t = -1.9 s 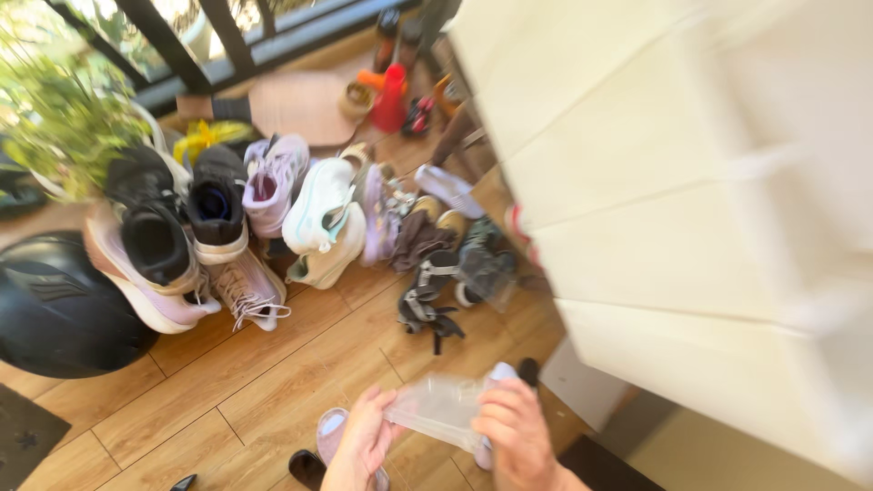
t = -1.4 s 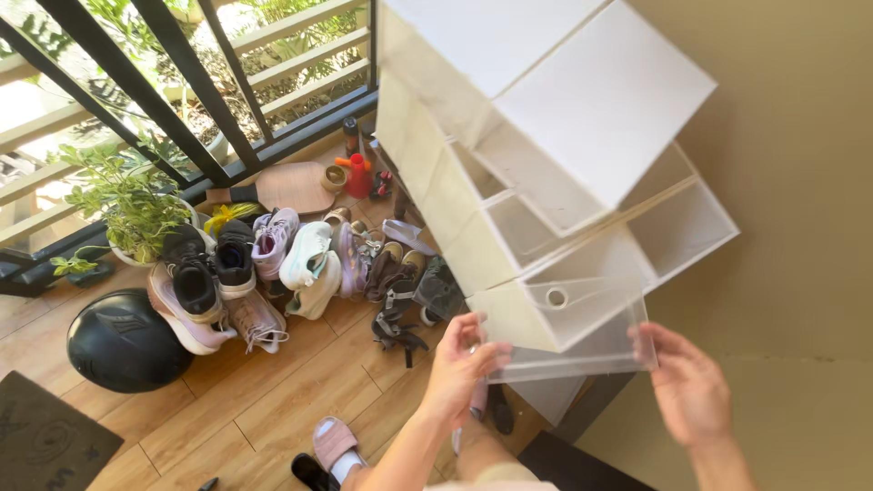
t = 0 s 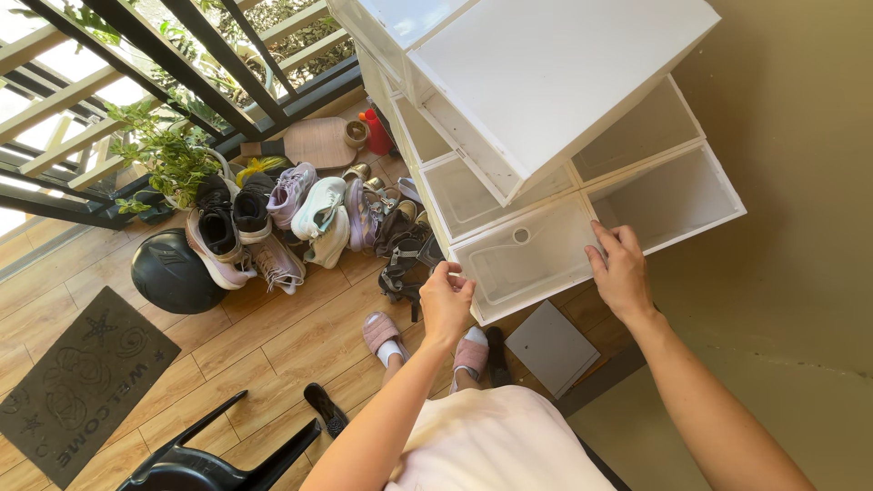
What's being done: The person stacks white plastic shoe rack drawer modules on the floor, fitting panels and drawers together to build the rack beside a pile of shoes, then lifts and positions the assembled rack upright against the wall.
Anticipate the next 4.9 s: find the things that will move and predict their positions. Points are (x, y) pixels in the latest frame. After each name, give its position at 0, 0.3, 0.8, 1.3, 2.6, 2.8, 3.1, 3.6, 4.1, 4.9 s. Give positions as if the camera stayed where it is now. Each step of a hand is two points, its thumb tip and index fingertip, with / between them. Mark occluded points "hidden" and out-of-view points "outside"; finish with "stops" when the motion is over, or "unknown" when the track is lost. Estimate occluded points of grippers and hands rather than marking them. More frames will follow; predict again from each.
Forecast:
clear plastic door panel: (527, 256) (525, 257) (526, 255) (527, 257) (528, 256) (526, 255) (526, 255) (531, 255) (525, 254) (508, 265)
left hand: (471, 281)/(459, 269) (472, 284)/(454, 264) (469, 249)/(446, 252) (470, 243)/(450, 251) (503, 294)/(470, 299) (503, 300)/(480, 303) (502, 298)/(483, 298) (472, 240)/(459, 265) (464, 227)/(456, 244) (457, 161)/(414, 163)
right hand: (586, 247)/(592, 220) (584, 250)/(592, 222) (586, 249)/(603, 233) (587, 246)/(600, 232) (600, 255)/(609, 242) (591, 260)/(605, 246) (590, 258)/(611, 245) (563, 192)/(584, 199) (557, 187)/(579, 195) (605, 155)/(623, 164)

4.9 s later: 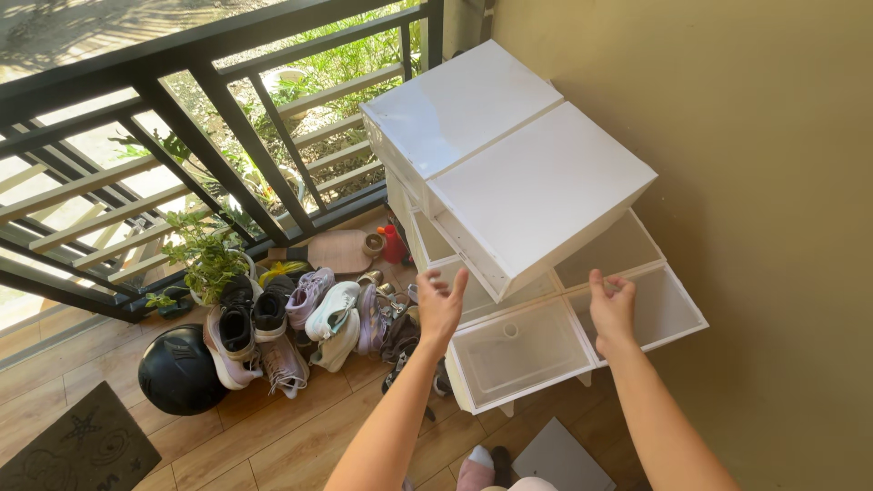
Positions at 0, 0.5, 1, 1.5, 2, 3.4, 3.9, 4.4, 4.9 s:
white two-box shoe rack module: (495, 160) (494, 158) (514, 184) (516, 208) (517, 210) outside (661, 449) (630, 424) (621, 405)
left hand: (470, 262)/(434, 264) (491, 199)/(456, 218) (559, 206)/(544, 191) (517, 305)/(518, 293) (378, 183)/(382, 161) (587, 469)/(583, 428) (531, 482)/(516, 449) (523, 470)/(502, 438) (514, 453)/(497, 423)
right hand: (588, 263)/(604, 271) (598, 374)/(580, 371) (571, 348)/(603, 325) (613, 333)/(599, 327) (653, 336)/(629, 320) outside (829, 404)/(838, 394) (748, 369)/(754, 356) (750, 356)/(753, 344)

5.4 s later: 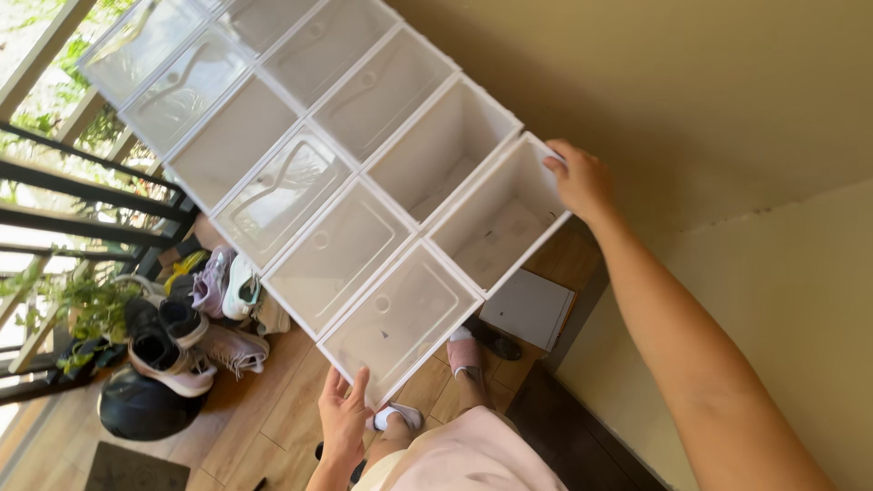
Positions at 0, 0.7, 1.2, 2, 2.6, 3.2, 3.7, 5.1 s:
white two-box shoe rack module: (454, 267) (463, 265) (466, 265) (438, 282) (435, 286) (438, 296) (458, 294) (457, 285)
left hand: (365, 368)/(356, 351) (376, 369)/(363, 351) (382, 361)/(361, 342) (350, 374)/(328, 357) (348, 374)/(324, 358) (350, 387)/(326, 369) (366, 385)/(340, 367) (372, 376)/(347, 360)
right hand: (543, 154)/(546, 139) (548, 154)/(552, 142) (543, 156)/(548, 144) (495, 181)/(497, 153) (464, 218)/(447, 196) (441, 238)/(434, 226) (531, 187)/(538, 175) (486, 212)/(484, 182)

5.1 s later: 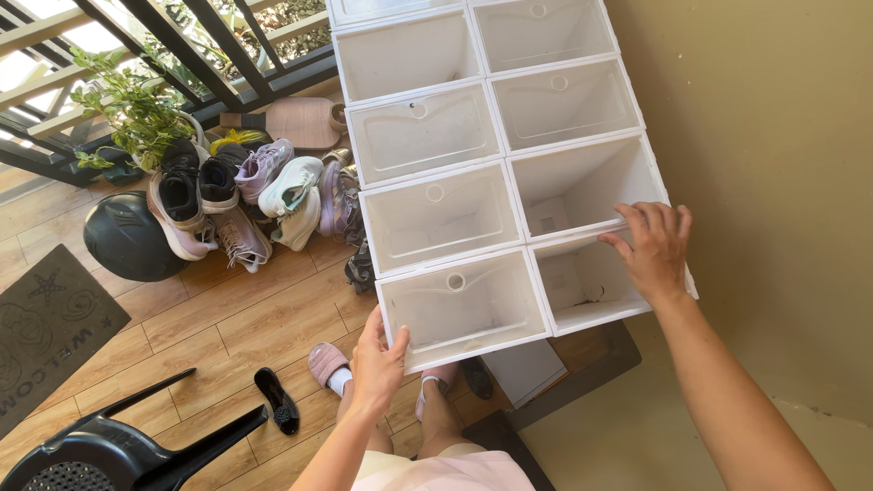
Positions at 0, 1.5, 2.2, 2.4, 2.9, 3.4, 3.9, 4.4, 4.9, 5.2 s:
white two-box shoe rack module: (539, 289) (535, 269) stops
left hand: (405, 328)/(387, 298) (389, 310)/(377, 285) (394, 304)/(372, 277) (412, 266)/(387, 225) (562, 215)/(559, 207) (566, 219)/(561, 210) (563, 218)/(568, 199) (564, 216)/(563, 205) stops
right hand: (602, 236)/(620, 207) (659, 197)/(679, 190) (660, 191)/(675, 199) stops

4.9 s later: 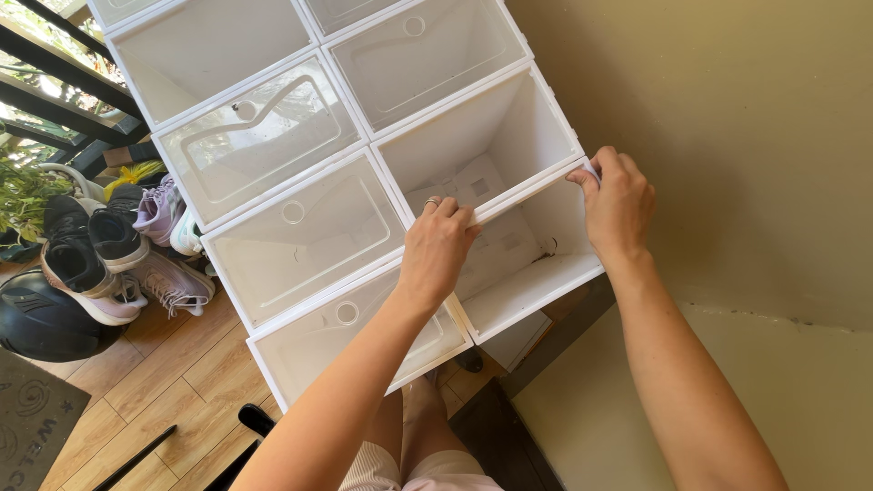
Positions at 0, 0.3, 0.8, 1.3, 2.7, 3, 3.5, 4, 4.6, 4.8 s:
left hand: (474, 229)/(465, 224) (471, 230)/(468, 223) (503, 187)/(498, 188) (534, 181)/(538, 182) (556, 191)/(538, 192) (550, 191)/(532, 196) (546, 192)/(528, 196) (517, 219)/(506, 178) (471, 234)/(460, 214) (470, 235)/(460, 216)
right hand: (570, 168)/(595, 173) (569, 171)/(592, 176) (573, 172)/(597, 176) (576, 173)/(599, 177) (579, 170)/(601, 171) (570, 178)/(586, 151) (551, 188)/(547, 178) (549, 186)/(541, 173) (489, 217)/(487, 201) (484, 225)/(476, 203)

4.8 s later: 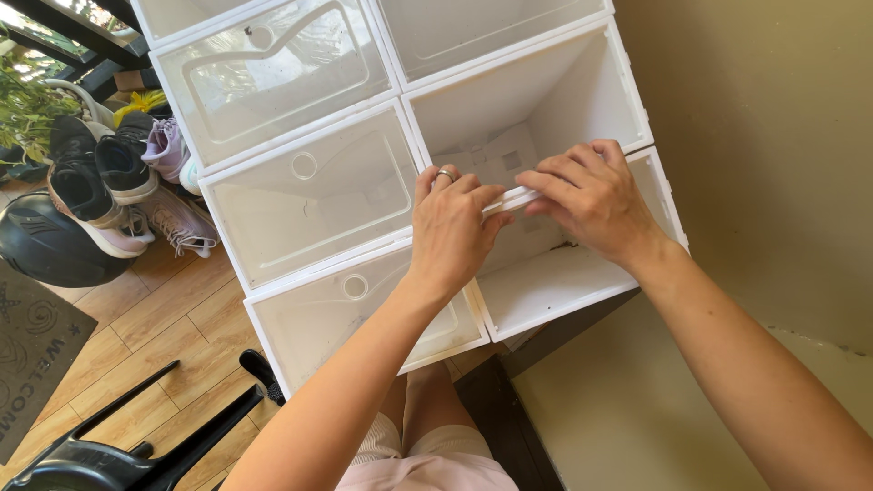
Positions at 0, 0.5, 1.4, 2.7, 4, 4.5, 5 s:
white two-box shoe rack module: (469, 284) (463, 287) (466, 285) (455, 288) (444, 287) (444, 288) (452, 288)
left hand: (508, 217)/(499, 192) (492, 227)/(480, 198) (470, 215)/(481, 203) (470, 220)/(486, 207) (470, 218)/(473, 206) (472, 218)/(470, 210) (483, 218)/(473, 214)
right hand: (527, 207)/(522, 180) (510, 210)/(510, 185) (506, 212)/(518, 194) (506, 209)/(512, 196) (611, 170)/(643, 101) (617, 166)/(629, 118) (625, 164)/(644, 138)

